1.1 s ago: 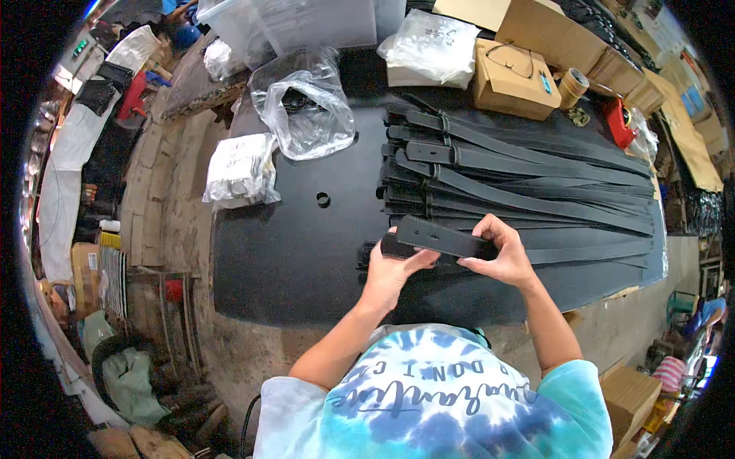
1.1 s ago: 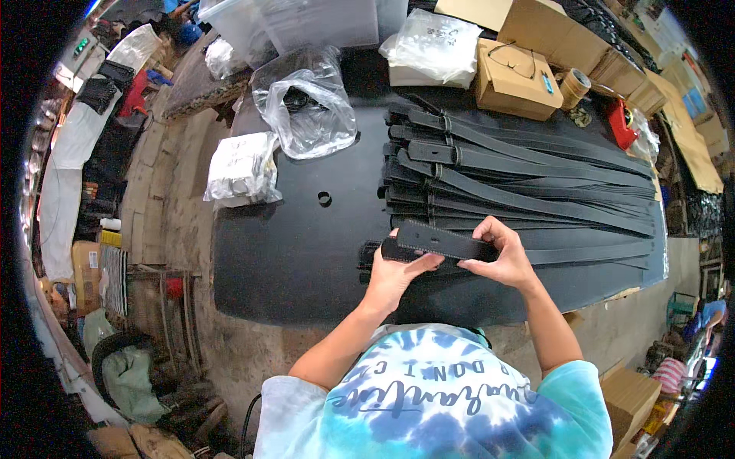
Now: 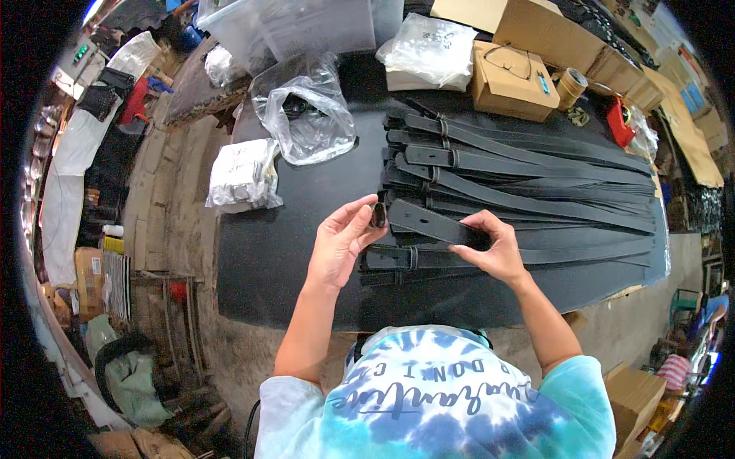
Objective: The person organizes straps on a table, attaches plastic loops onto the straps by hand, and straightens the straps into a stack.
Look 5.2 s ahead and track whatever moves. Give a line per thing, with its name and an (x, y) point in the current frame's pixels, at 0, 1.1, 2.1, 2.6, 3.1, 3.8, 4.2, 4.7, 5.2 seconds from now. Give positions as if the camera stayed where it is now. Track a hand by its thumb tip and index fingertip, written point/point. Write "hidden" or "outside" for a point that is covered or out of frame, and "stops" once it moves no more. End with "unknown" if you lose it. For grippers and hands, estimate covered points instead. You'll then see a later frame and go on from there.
black belt strap: (523, 241) (513, 251) (498, 249) (504, 240) (547, 184) (510, 161) stops
small black plastic loop: (378, 215) (433, 240) hidden hidden hidden (433, 134) stops
left hand: (364, 210)/(374, 198) (430, 244)/(411, 209) (441, 259)/(441, 235) (460, 251)/(463, 223) (413, 172)/(430, 140) (477, 177)/(488, 130) (424, 292)/(448, 251) (453, 297)/(469, 270) (409, 282)/(421, 251)
right hand: (454, 249)/(463, 227) (453, 260)/(459, 234) (530, 278)/(533, 275) (581, 238)/(570, 233) (679, 196)/(672, 185) (591, 238)/(596, 229) (502, 288)/(492, 285) (510, 268)/(501, 272) (586, 257)/(593, 271)

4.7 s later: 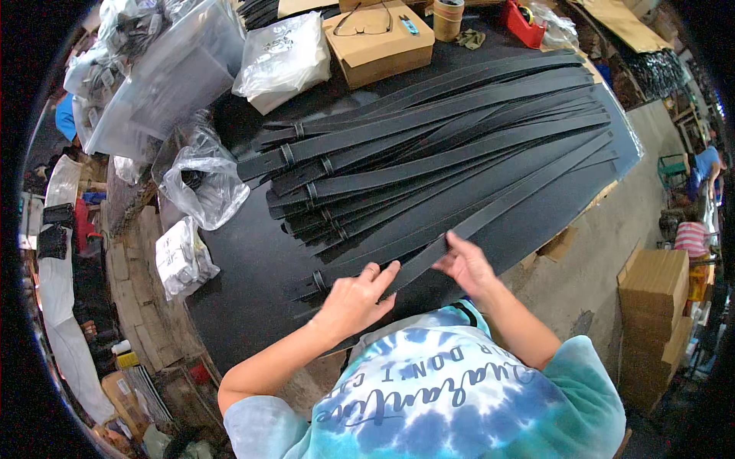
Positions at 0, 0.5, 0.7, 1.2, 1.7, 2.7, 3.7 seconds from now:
black belt strap: (457, 235) (462, 218) (461, 218) (434, 209) (462, 190) (456, 196) (456, 196)
white plastic-wrapped packet: (184, 258) (184, 258) (184, 258) (184, 258) (184, 258) (181, 262) (200, 249)
left hand: (391, 297)/(394, 264) (356, 290)/(353, 257) (349, 282)/(351, 259) (357, 267)/(358, 239) (326, 271)/(313, 256) (206, 273)/(215, 276) (182, 240)/(185, 244)
right hand: (451, 234)/(445, 242) (543, 178)/(558, 189) (547, 168)/(559, 181) (544, 145)/(542, 145) (521, 156)/(541, 155) (327, 334)/(320, 333) (266, 430)/(251, 421)

